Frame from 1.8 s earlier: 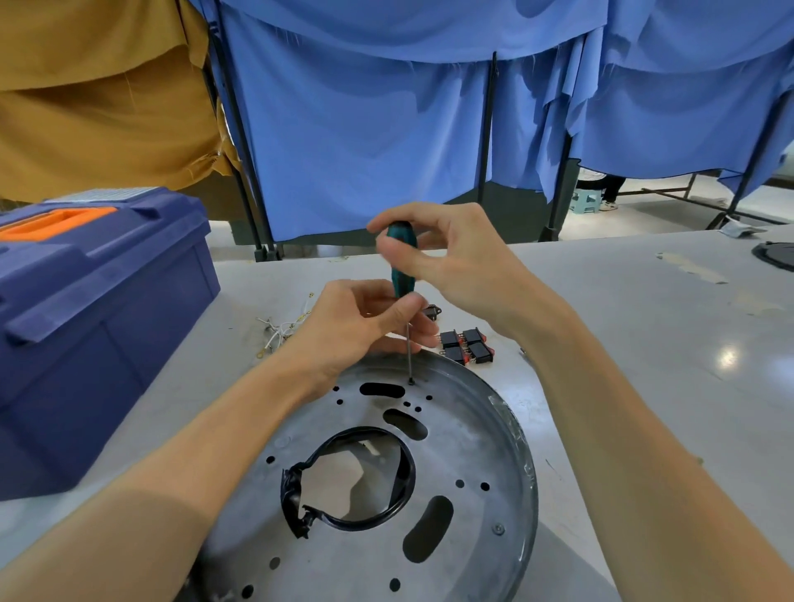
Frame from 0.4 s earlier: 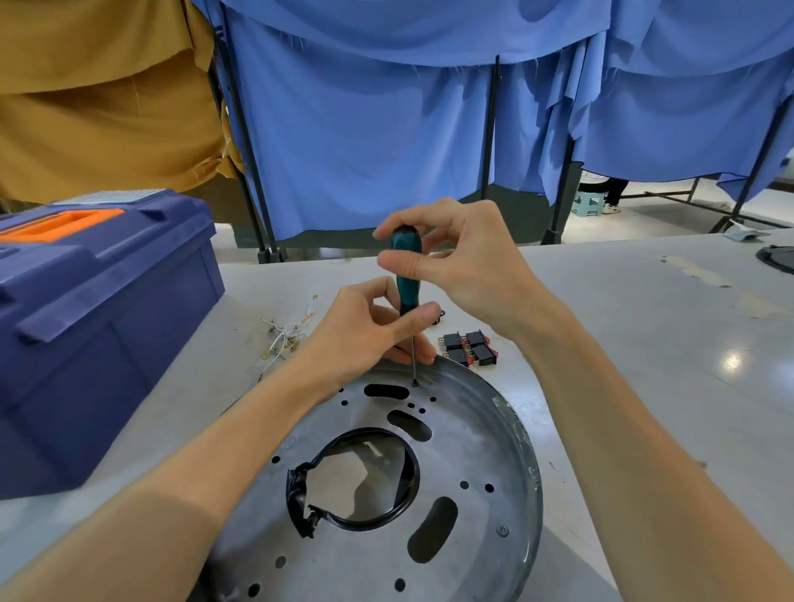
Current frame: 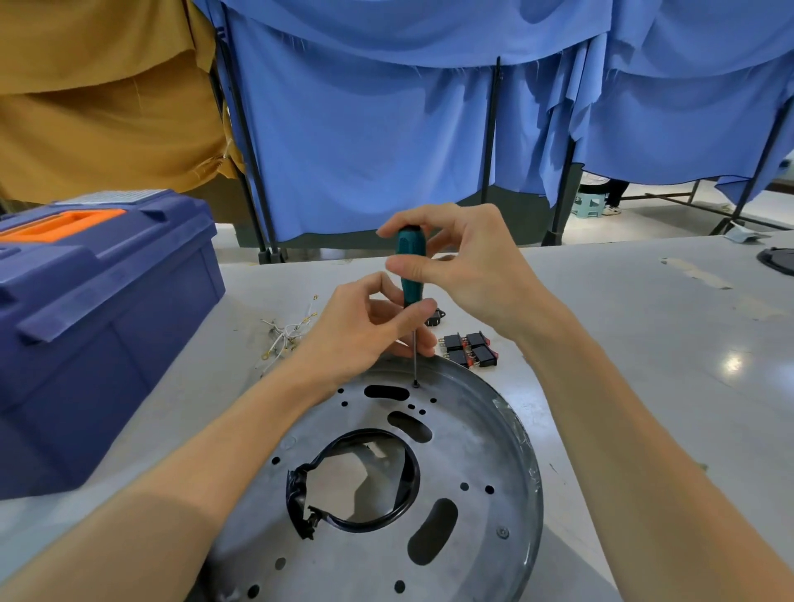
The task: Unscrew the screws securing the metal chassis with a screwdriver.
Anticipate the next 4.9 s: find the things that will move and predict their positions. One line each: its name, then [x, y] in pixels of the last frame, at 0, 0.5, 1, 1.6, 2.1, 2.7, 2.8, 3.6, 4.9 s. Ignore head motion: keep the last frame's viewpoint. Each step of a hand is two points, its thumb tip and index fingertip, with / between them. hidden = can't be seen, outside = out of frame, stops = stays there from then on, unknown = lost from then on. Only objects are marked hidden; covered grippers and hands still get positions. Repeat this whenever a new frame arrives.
left hand: [427, 302]/[410, 313] [422, 293]/[423, 303] [415, 297]/[424, 305] [429, 298]/[422, 311] [417, 296]/[434, 291] [424, 306]/[425, 313] [428, 306]/[422, 314] [429, 309]/[421, 319] [423, 304]/[424, 313]
right hand: [387, 262]/[380, 232] [406, 250]/[391, 213] [410, 252]/[392, 227] [387, 260]/[379, 231] [409, 256]/[385, 218] [394, 251]/[382, 238] [384, 256]/[379, 234] [387, 259]/[382, 236] [398, 261]/[387, 221]

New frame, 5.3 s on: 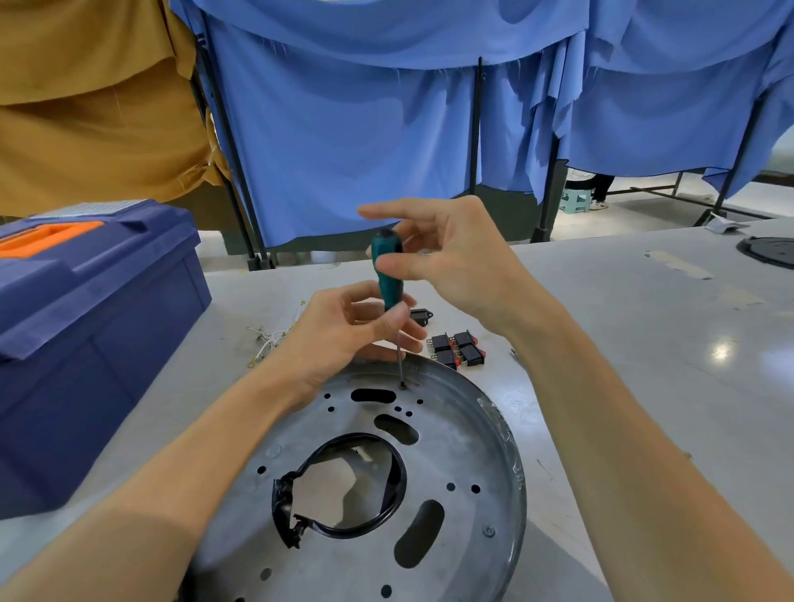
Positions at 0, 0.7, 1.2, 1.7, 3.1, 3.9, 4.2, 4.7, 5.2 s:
right hand: [380, 261]/[363, 222] [376, 257]/[369, 234] [393, 264]/[371, 225] [382, 255]/[370, 242] [399, 257]/[378, 230] [367, 255]/[363, 241] [382, 255]/[371, 238] [371, 259]/[362, 231] [397, 254]/[376, 230]

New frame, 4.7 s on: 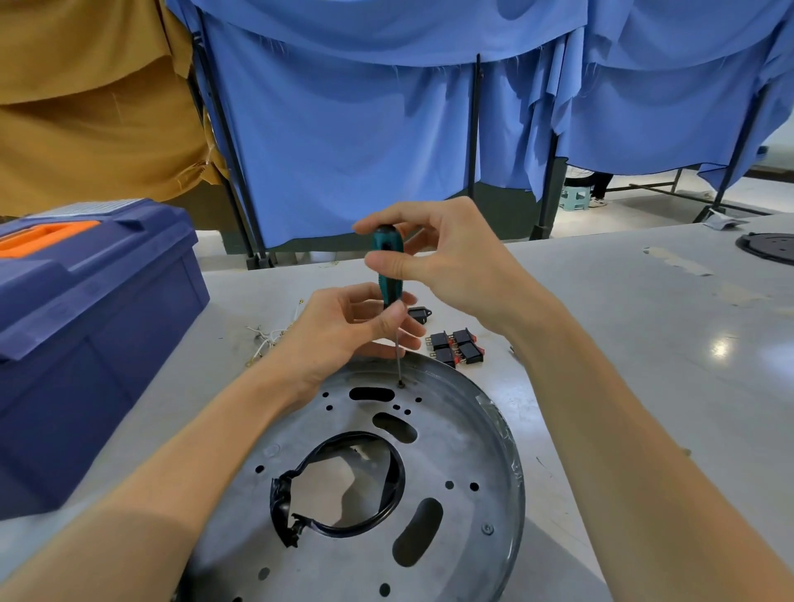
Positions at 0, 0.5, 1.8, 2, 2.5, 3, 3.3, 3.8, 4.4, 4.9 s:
right hand: [368, 257]/[358, 230] [394, 252]/[373, 228] [369, 257]/[365, 235] [403, 255]/[379, 229] [372, 260]/[362, 240] [371, 261]/[359, 237] [362, 263]/[358, 243] [387, 258]/[372, 225] [361, 267]/[358, 241] [385, 258]/[370, 226]

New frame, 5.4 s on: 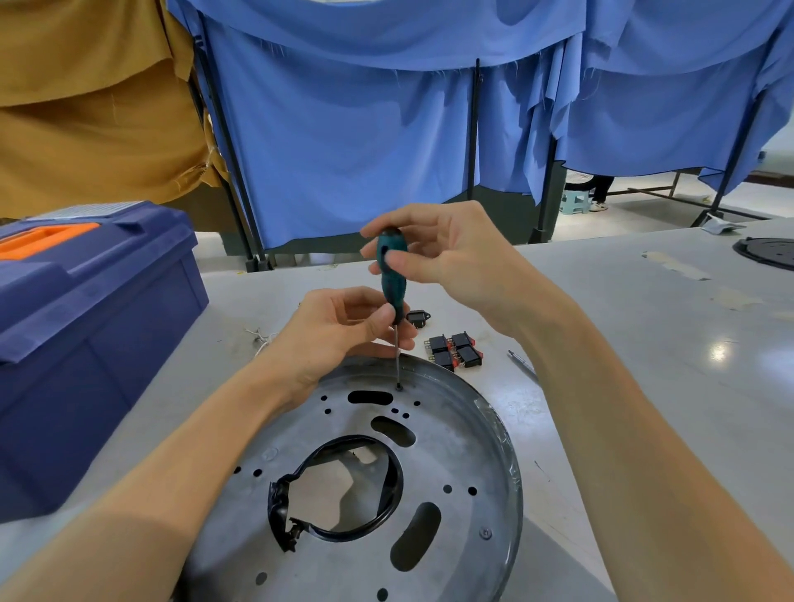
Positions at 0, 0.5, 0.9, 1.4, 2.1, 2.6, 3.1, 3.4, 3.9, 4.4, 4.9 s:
left hand: [395, 314]/[403, 314] [405, 321]/[400, 312] [400, 318]/[406, 311] [402, 317]/[415, 316] [398, 313]/[409, 314] [404, 324]/[403, 320] [407, 325]/[398, 321] [405, 319]/[402, 318] [412, 319]/[408, 312] [397, 309]/[411, 302] [401, 312]/[410, 312]
right hand: [384, 261]/[367, 239] [362, 268]/[357, 245] [369, 265]/[362, 242] [389, 261]/[375, 241] [387, 270]/[370, 237] [366, 264]/[363, 246] [361, 271]/[354, 247] [364, 269]/[358, 250] [366, 269]/[357, 241] [385, 266]/[365, 237] [382, 262]/[365, 244]

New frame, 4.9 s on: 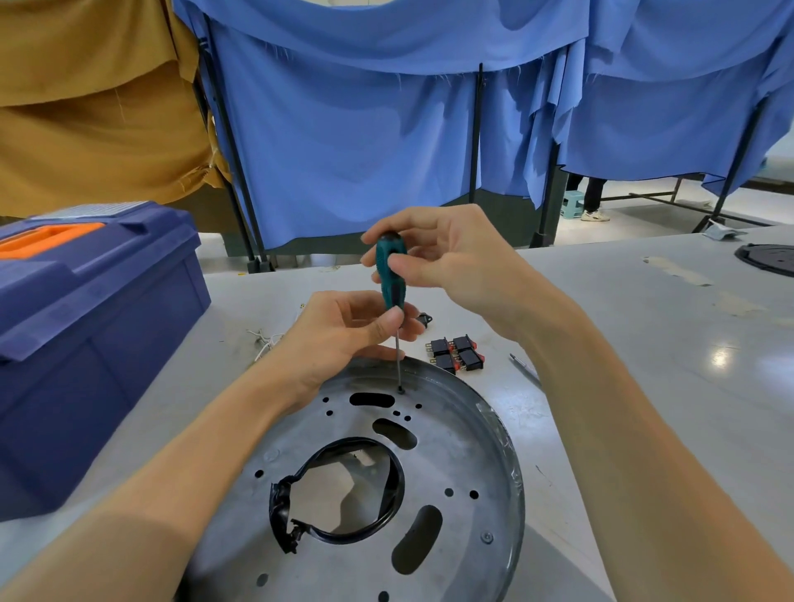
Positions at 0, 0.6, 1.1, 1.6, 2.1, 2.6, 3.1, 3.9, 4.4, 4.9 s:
teal-handled screwdriver: [393, 292] [390, 296] [395, 293] [394, 296] [397, 292] [392, 293] [393, 301] [438, 336] [436, 341] [435, 342]
left hand: [404, 315]/[413, 314] [398, 311]/[408, 308] [399, 321]/[403, 314] [399, 316]/[411, 311] [395, 312]/[411, 310] [402, 319]/[407, 314] [407, 322]/[404, 316] [400, 385]/[409, 382] [396, 375]/[407, 374] [399, 362]/[402, 365]
right hand: [386, 265]/[368, 246] [371, 270]/[359, 249] [383, 270]/[368, 245] [368, 266]/[361, 250] [391, 263]/[374, 231] [376, 263]/[368, 245] [363, 270]/[364, 248] [411, 365]/[415, 366] [412, 363]/[420, 370] [411, 364]/[419, 373]

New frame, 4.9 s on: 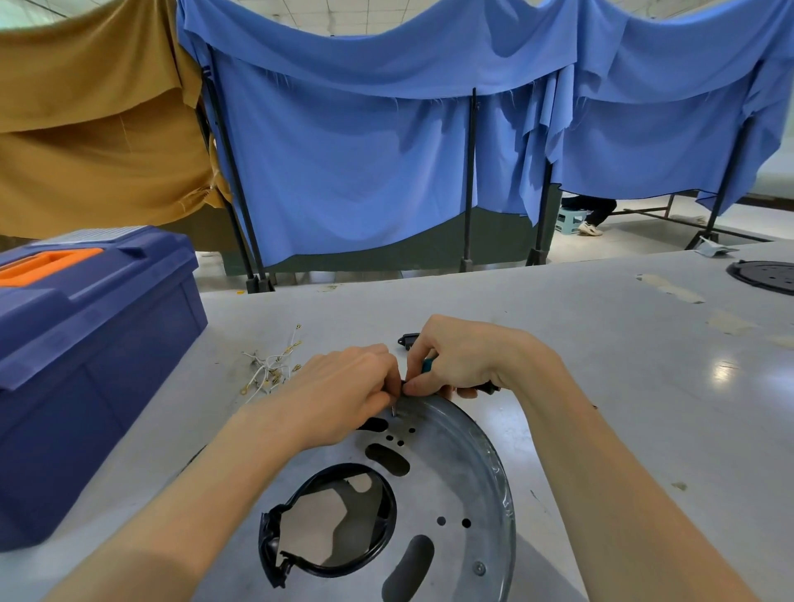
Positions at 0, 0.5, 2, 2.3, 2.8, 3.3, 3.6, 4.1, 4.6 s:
teal-handled screwdriver: [428, 365] [429, 365] [606, 395] [548, 376] [452, 358] [462, 364] [467, 354] [453, 361] [446, 361]
round metal chassis: [349, 518] [348, 516] [349, 507] [348, 508] [359, 512] [358, 513] [345, 517] [376, 511] [378, 521]
long metal screw: [393, 408] [392, 397] [486, 418] [487, 421] [487, 421] [487, 421] [487, 421] hidden hidden
left hand: [393, 385]/[395, 389] [396, 367]/[393, 370] [386, 379]/[400, 382] [387, 379]/[399, 380] [355, 388]/[357, 384] [395, 388]/[399, 387] [363, 382]/[341, 394] [386, 375]/[386, 374] [376, 386]/[380, 388]
right hand: [405, 387]/[412, 396] [402, 388]/[413, 395] [469, 398]/[503, 401] [430, 397]/[478, 397] [419, 392]/[440, 390] [442, 400]/[448, 399] [421, 398]/[453, 390] [427, 388]/[439, 390] [425, 396]/[431, 392]

